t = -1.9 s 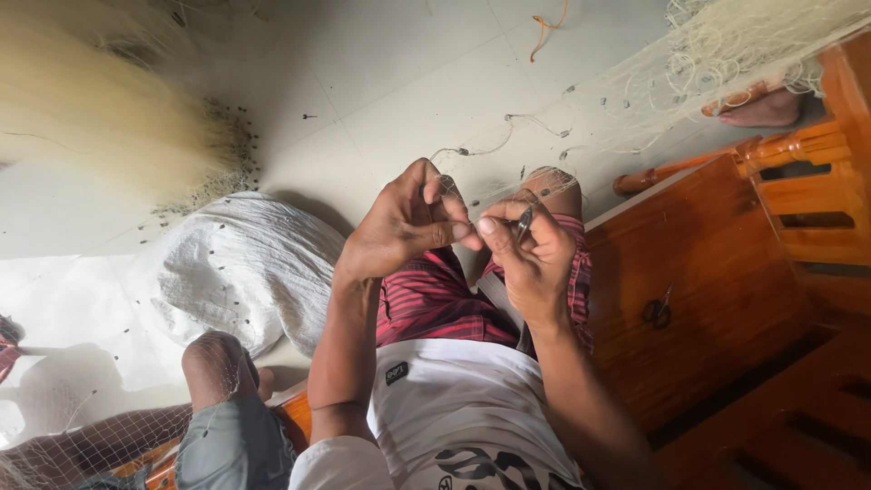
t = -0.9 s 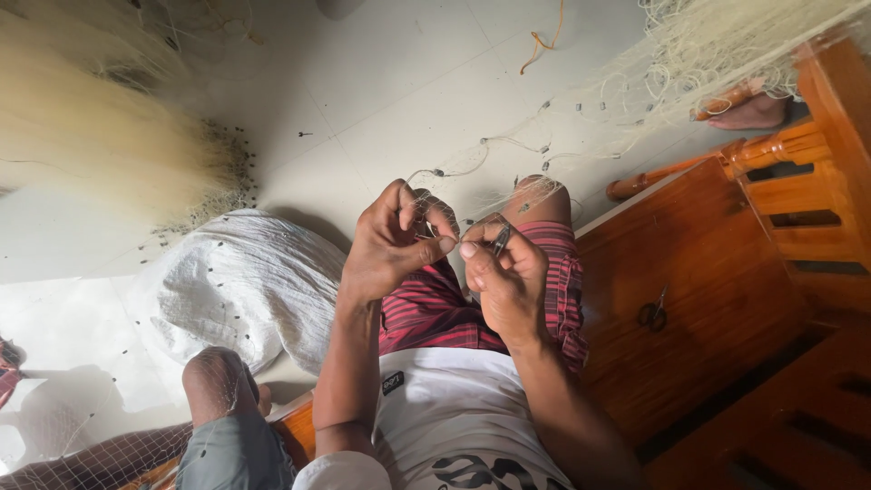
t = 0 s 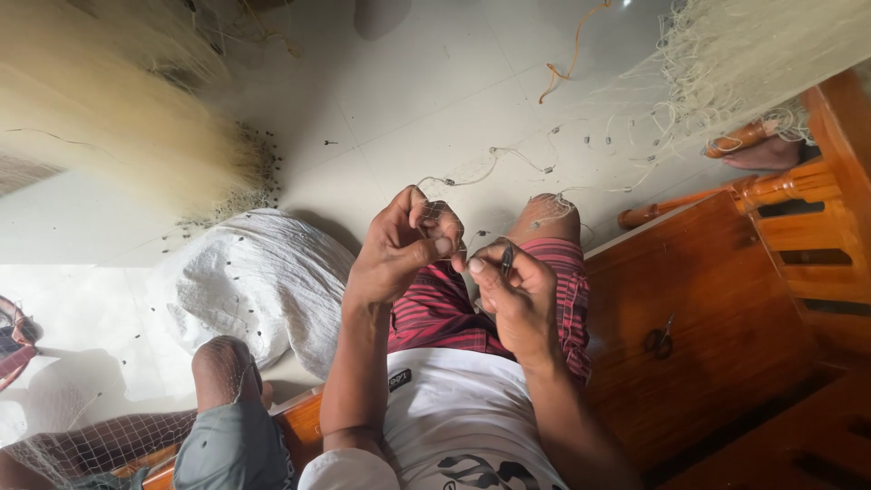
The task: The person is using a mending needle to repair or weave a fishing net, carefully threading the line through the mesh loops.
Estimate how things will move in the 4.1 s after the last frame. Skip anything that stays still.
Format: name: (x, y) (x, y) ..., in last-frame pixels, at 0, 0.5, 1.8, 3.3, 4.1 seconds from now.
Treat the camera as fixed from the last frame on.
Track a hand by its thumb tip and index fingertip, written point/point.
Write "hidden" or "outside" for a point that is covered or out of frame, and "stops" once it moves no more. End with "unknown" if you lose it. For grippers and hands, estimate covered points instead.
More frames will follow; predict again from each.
dark mending needle: (506, 260) (516, 287) (533, 288) (498, 298) (491, 308)
pale fishing net with sinkers: (667, 116) (676, 110) (657, 112) (605, 187) (605, 188)
left hand: (448, 245)/(410, 224) (451, 242)/(413, 223) (442, 251)/(397, 233) (447, 282)/(432, 260) (444, 286)/(435, 262)
right hand: (470, 265)/(472, 262) (467, 285)/(481, 267) (495, 282)/(496, 283) (461, 298)/(457, 287) (461, 310)/(457, 308)

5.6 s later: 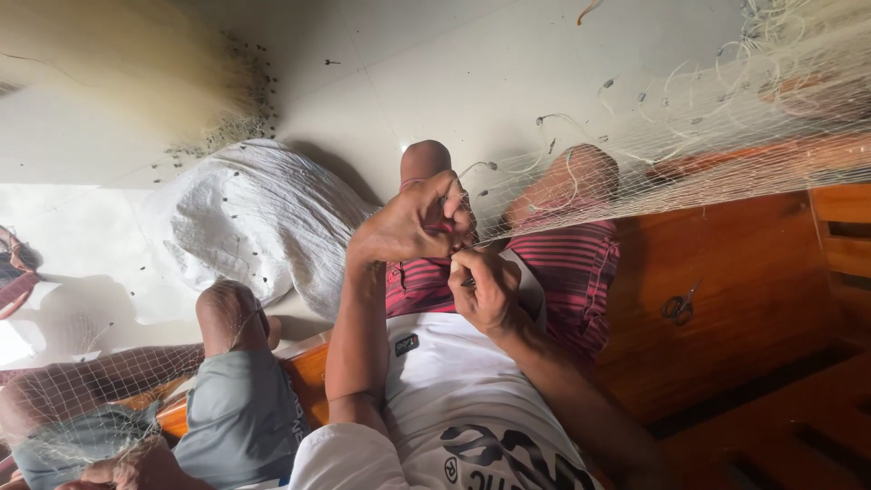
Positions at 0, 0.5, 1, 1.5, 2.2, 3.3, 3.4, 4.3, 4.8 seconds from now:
dark mending needle: (463, 250) (473, 218) (484, 205) (478, 214) (525, 228) (479, 253) (474, 251) (490, 237) (486, 238)
pale fishing net with sinkers: (667, 157) (735, 92) (752, 73) (750, 38) (724, 68) (722, 90) (720, 96) (694, 100) (710, 99)
left hand: (460, 243)/(456, 219) (466, 206)/(483, 197) (469, 193)/(472, 186) (455, 198)/(434, 191) (462, 217)/(444, 211) (470, 234)/(467, 221) (464, 233)/(473, 209) (469, 205)/(477, 200) (496, 224)/(458, 200)
right hand: (460, 259)/(453, 259) (477, 228)/(475, 227) (484, 215)/(482, 214) (473, 220)/(473, 220) (538, 234)/(518, 213) (489, 254)/(463, 257) (490, 257)/(463, 256) (498, 226)/(480, 235) (502, 220)/(475, 234)

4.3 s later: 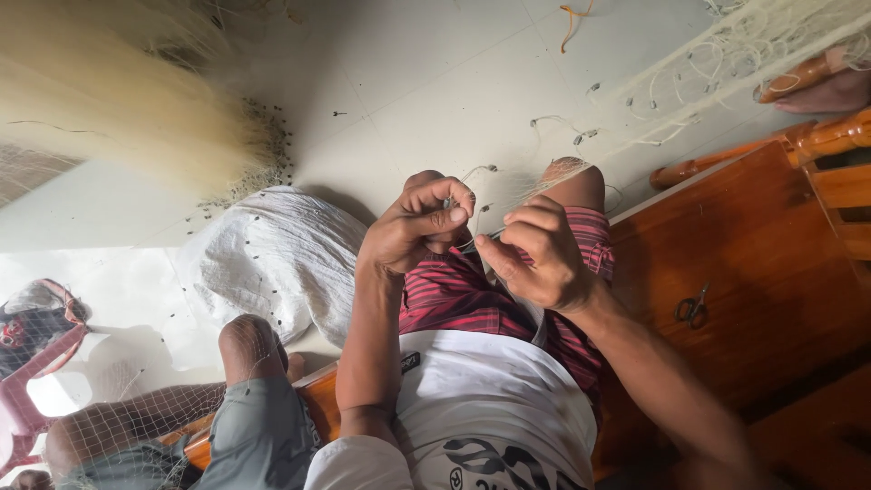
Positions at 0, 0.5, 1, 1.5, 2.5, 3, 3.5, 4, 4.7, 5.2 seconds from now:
dark mending needle: (483, 240) (478, 241) (455, 274) (444, 335) (517, 374) (572, 316) (510, 283) (558, 362) (513, 304) hidden
pale fishing net with sinkers: (667, 95) (674, 92) (679, 87) (688, 69) (666, 91) (680, 88) (692, 73) (692, 69) (683, 72) (668, 100)
left hand: (465, 212)/(472, 208) (487, 227)/(450, 207) (475, 209)/(435, 191) (456, 191)/(430, 184) (474, 214)/(443, 193) (470, 219)/(447, 191) (459, 201)/(424, 181) (450, 199)/(422, 186) (461, 219)/(428, 211) (478, 229)/(433, 209)
right hand: (490, 229)/(473, 239) (492, 222)/(468, 237) (444, 289)/(432, 297) (457, 308)/(441, 314) (514, 374)/(516, 370) (557, 365)/(563, 370) (509, 288)/(510, 274) (542, 376)/(523, 368) (490, 296)/(482, 288) (472, 300)/(463, 295)

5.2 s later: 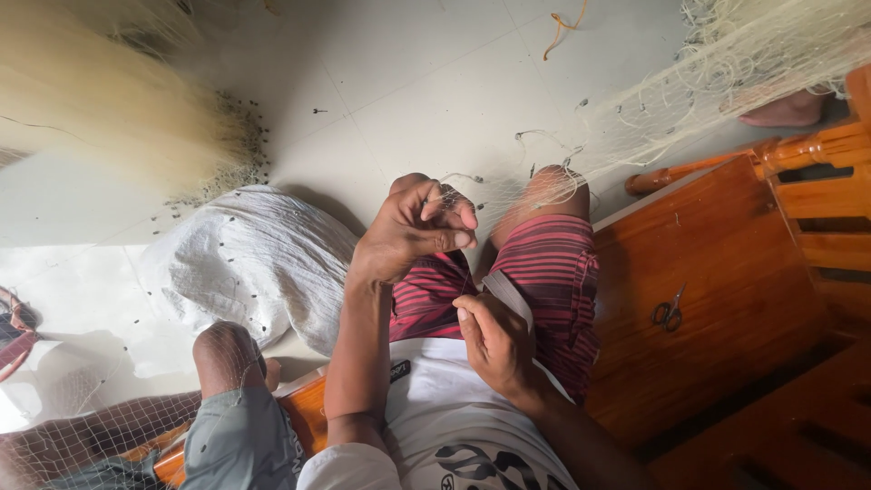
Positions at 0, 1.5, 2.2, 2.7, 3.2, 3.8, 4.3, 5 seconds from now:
pale fishing net with sinkers: (653, 116) (697, 119) (696, 97) (669, 97) (662, 91) (637, 115) (637, 122) (666, 59)
left hand: (468, 237)/(424, 217) (459, 262)/(418, 236) (460, 246)/(420, 226) (453, 243)/(404, 224) (440, 234)/(394, 217) (438, 237)/(396, 217) (444, 241)/(401, 222) (418, 239)/(374, 231)
right hand: (461, 308)/(451, 302) (454, 313)/(448, 308) (453, 312)/(447, 307) (459, 316)/(452, 310) (461, 317)/(454, 312) (454, 312)/(446, 318) (458, 314)/(447, 320) (550, 302)/(544, 312)

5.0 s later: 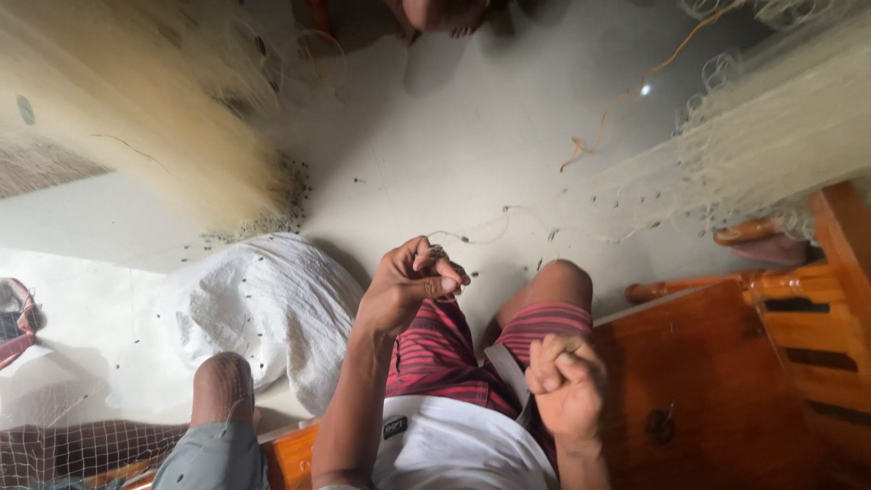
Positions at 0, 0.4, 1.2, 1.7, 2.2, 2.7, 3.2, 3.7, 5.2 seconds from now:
pale fishing net with sinkers: (674, 177) (763, 149) (736, 168) (723, 179) (730, 185) (689, 225) (650, 201) (651, 196) (743, 167)
left hand: (453, 284)/(417, 271) (443, 290)/(411, 275) (435, 287)/(424, 273) (466, 300)/(425, 273) (482, 304)/(445, 272) (466, 311)/(450, 287) (453, 289)/(434, 275) (449, 285)/(418, 264) (473, 244)/(467, 238)
right hand: (561, 361)/(554, 370) (509, 388)/(495, 387) (479, 401)/(467, 405) (471, 405)/(459, 409) (437, 396)/(432, 401) (431, 383)/(425, 383) (440, 374)/(436, 374) (461, 376)/(453, 372) (477, 390)/(470, 388)

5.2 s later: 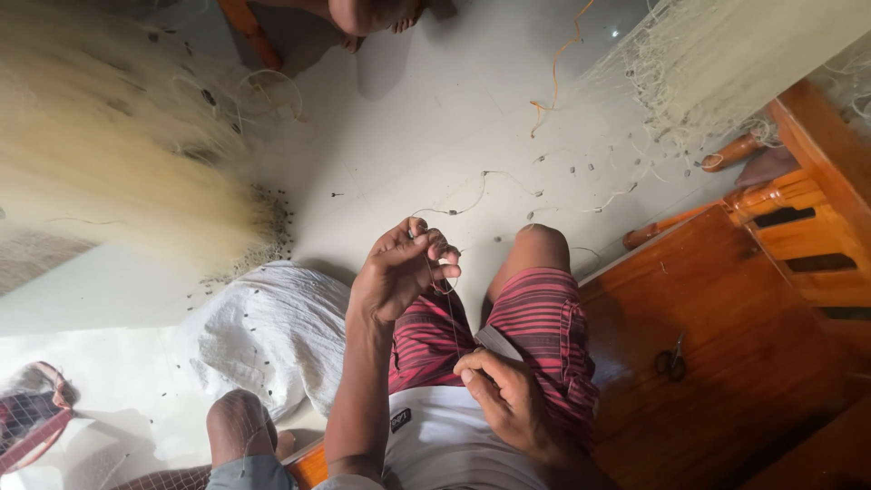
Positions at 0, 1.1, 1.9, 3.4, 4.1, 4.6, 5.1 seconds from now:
dark mending needle: hidden (629, 326) (452, 276) (512, 289) (483, 308) (531, 299) (556, 311)
pale fishing net with sinkers: (660, 109) (622, 139) (597, 138) (607, 150) (608, 147) (602, 158) (601, 148)
left hand: (426, 241)/(419, 236) (433, 283)/(396, 260) (432, 283)/(395, 257) (438, 279)/(406, 253) (443, 279)/(412, 261) (449, 273)/(419, 251) (448, 267)/(419, 242)
right hand: (464, 378)/(457, 378) (612, 339)/(620, 289) (450, 276)/(457, 272) (512, 291)/(502, 279) (471, 314)/(470, 268) (544, 297)/(551, 260) (583, 304)/(575, 293)

